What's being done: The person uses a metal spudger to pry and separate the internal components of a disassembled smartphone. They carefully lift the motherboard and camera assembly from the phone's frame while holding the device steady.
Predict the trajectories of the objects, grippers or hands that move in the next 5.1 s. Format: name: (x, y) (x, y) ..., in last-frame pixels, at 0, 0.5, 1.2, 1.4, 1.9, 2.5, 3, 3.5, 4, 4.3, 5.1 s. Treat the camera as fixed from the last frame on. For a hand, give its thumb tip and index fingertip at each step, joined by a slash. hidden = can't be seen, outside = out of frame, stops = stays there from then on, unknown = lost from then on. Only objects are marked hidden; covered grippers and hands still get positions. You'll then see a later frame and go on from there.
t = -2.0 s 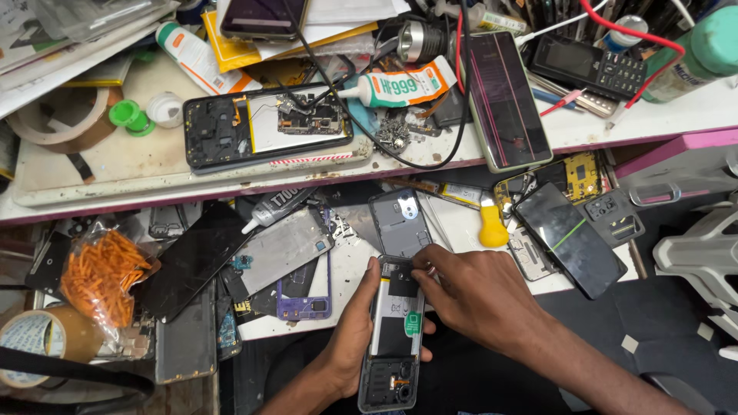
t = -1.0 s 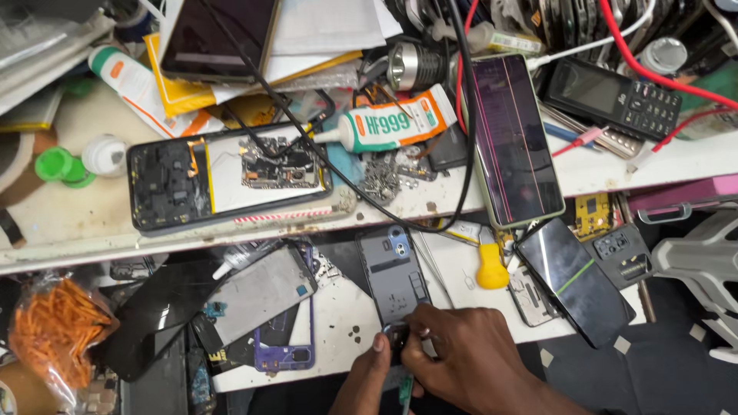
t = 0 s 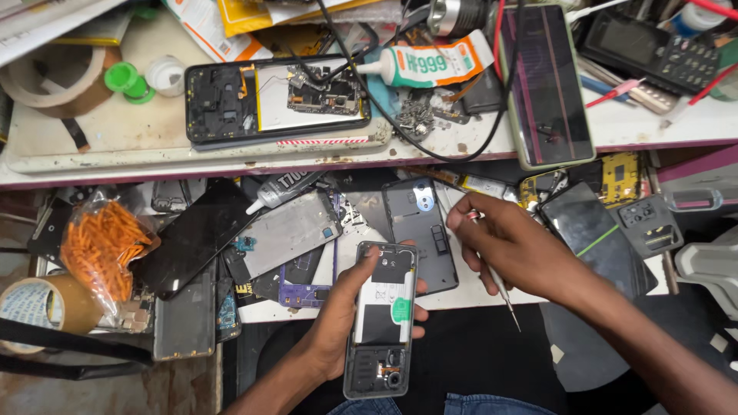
opened smartphone with green battery sticker: (382, 319) (386, 318) (389, 318) (389, 319) (392, 322) (392, 327) stops
thin metal screwdriver with red cap: (494, 271) (515, 224) (506, 233) (507, 227) (492, 226) (492, 222) (493, 217) stops
left hand: (367, 249)/(410, 251) (401, 260)/(413, 274) (405, 265)/(417, 278) (407, 267)/(419, 279) (413, 271)/(424, 282) (413, 274)/(423, 283) stops
right hand: (454, 226)/(455, 236) (495, 225)/(502, 225) (486, 239)/(500, 237) (487, 234)/(493, 226) (477, 235)/(474, 214) (471, 239)/(473, 221) (470, 240)/(475, 221) (476, 241)/(477, 224) (475, 241)/(480, 225) (473, 240)/(476, 223) (476, 238)/(476, 218)

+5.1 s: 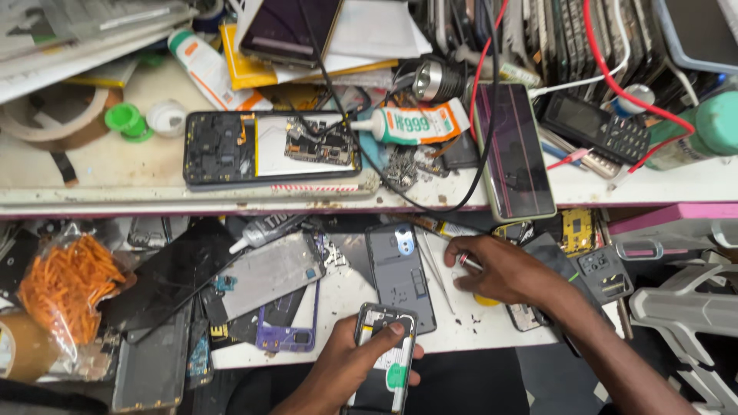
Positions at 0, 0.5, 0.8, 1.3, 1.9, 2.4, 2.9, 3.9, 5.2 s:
opened smartphone with green battery sticker: (381, 376) (379, 364) (379, 351) (378, 357) (378, 371) (380, 371) (381, 373) (374, 374) (353, 362)
thin metal screwdriver with red cap: (472, 264) (472, 261) (471, 264) (469, 264) (481, 275) (450, 312) (441, 316) (436, 306) (428, 303)
left hand: (401, 325)/(409, 332) (396, 324)/(404, 326) (396, 325)/(404, 322) (398, 320)/(401, 323) (397, 322)/(408, 322) (401, 326)/(411, 321) (397, 327)/(412, 324) (387, 325)/(403, 320) (377, 317)/(392, 309)
right hand: (458, 285)/(458, 266) (461, 284)/(459, 261) (460, 287)/(460, 264) (461, 282)/(462, 260) (474, 260)/(482, 242) (429, 318)/(451, 300) (418, 323)/(440, 307) (412, 314)/(439, 298) (411, 309)/(427, 297)

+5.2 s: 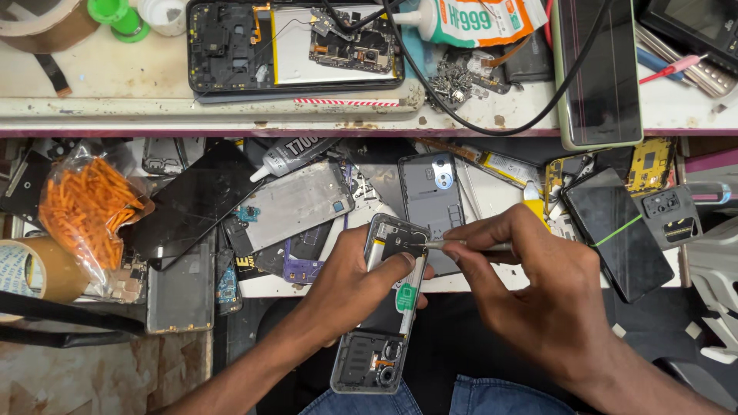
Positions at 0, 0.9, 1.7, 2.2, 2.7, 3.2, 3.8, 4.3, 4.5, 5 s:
thin metal screwdriver with red cap: (479, 246) (469, 247) (483, 235) (480, 244) (488, 238) (480, 239) (488, 234) stops
right hand: (456, 252)/(479, 238) (458, 269)/(466, 253) (449, 242)/(480, 214) (447, 252)/(476, 223) (457, 250)/(490, 218) (455, 259)/(482, 224) (452, 247)/(478, 215) (455, 248)/(473, 220) (466, 262)/(480, 219) (473, 261)/(478, 226)

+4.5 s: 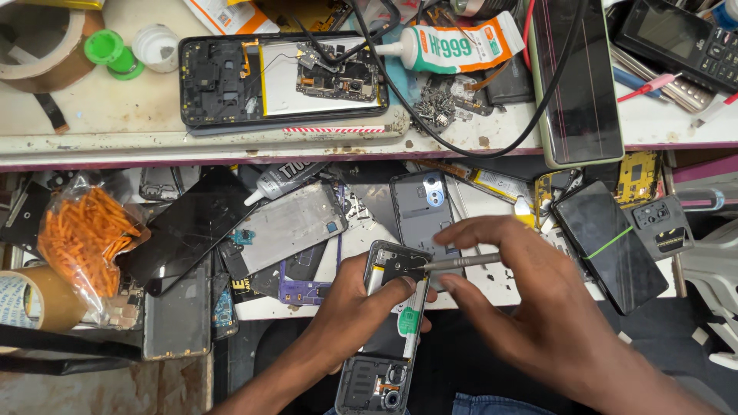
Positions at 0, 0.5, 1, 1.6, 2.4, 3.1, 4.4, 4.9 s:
opened smartphone with green battery sticker: (384, 329) (384, 323) (385, 324) (384, 322) (398, 317) (402, 315) (401, 318) (400, 320)
thin metal screwdriver with red cap: (470, 261) (472, 259) (471, 258) (476, 253) (484, 240) (488, 241) (477, 247) (477, 244)
left hand: (410, 284)/(426, 272) (410, 279)/(423, 273) (410, 280)/(424, 273) (407, 278)/(421, 272) (405, 257)/(433, 244) (416, 260)/(435, 246) (424, 271)/(438, 256) (423, 271)/(437, 260)
right hand: (451, 284)/(463, 242) (459, 283)/(462, 249) (455, 280)/(463, 247) (464, 267)/(478, 242) (464, 251)/(467, 230) (472, 248)/(490, 224) (460, 262)/(466, 230) (465, 260)/(466, 230)

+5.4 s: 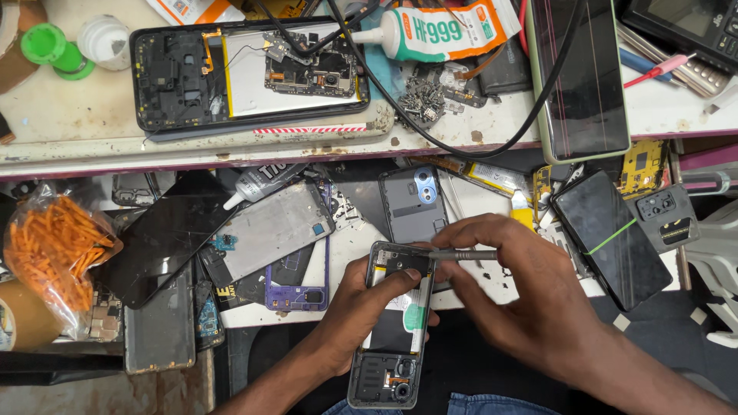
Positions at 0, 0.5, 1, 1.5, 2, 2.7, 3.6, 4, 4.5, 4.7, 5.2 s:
thin metal screwdriver with red cap: (468, 255) (475, 250) (473, 252) (463, 247) (473, 241) (470, 246) (474, 250) (472, 253) (471, 254) (469, 259) (469, 245)
right hand: (450, 271)/(457, 243) (456, 261)/(468, 234) (453, 264)/(460, 237) (457, 268)/(458, 236) (461, 256)/(472, 218) (462, 260)/(480, 228) (457, 257)/(476, 231) (453, 258)/(473, 233) (446, 262)/(471, 234) (440, 267)/(457, 248) (446, 258)/(456, 233)

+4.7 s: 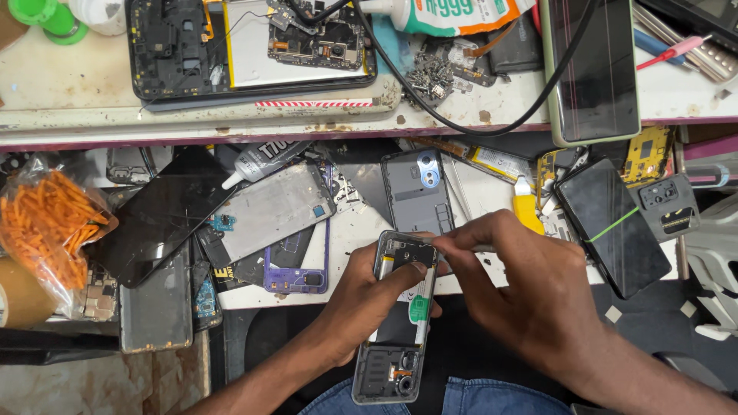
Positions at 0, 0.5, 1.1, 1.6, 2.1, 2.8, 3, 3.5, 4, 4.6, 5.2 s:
thin metal screwdriver with red cap: (477, 247) (477, 232) (480, 231) (475, 229) (469, 234) (488, 229) (488, 223) (491, 218) (505, 217) (480, 251) (477, 249)
left hand: (422, 265)/(434, 247) (422, 266)/(435, 256) (424, 266)/(437, 262) (423, 267)/(435, 260) (424, 265)/(436, 265) (423, 264)/(436, 259) (417, 262)/(428, 241) (419, 262)/(432, 220) (419, 264)/(434, 228) (418, 265)/(434, 235) (420, 266)/(432, 241)
right hand: (447, 255)/(465, 235) (454, 246)/(465, 220) (458, 242)/(462, 207) (465, 248)/(466, 186) (470, 253)/(467, 209) (470, 238)/(487, 201) (477, 227)/(496, 193) (469, 223)/(484, 191) (482, 219)/(504, 185) (444, 256)/(469, 229) (447, 260)/(472, 243)

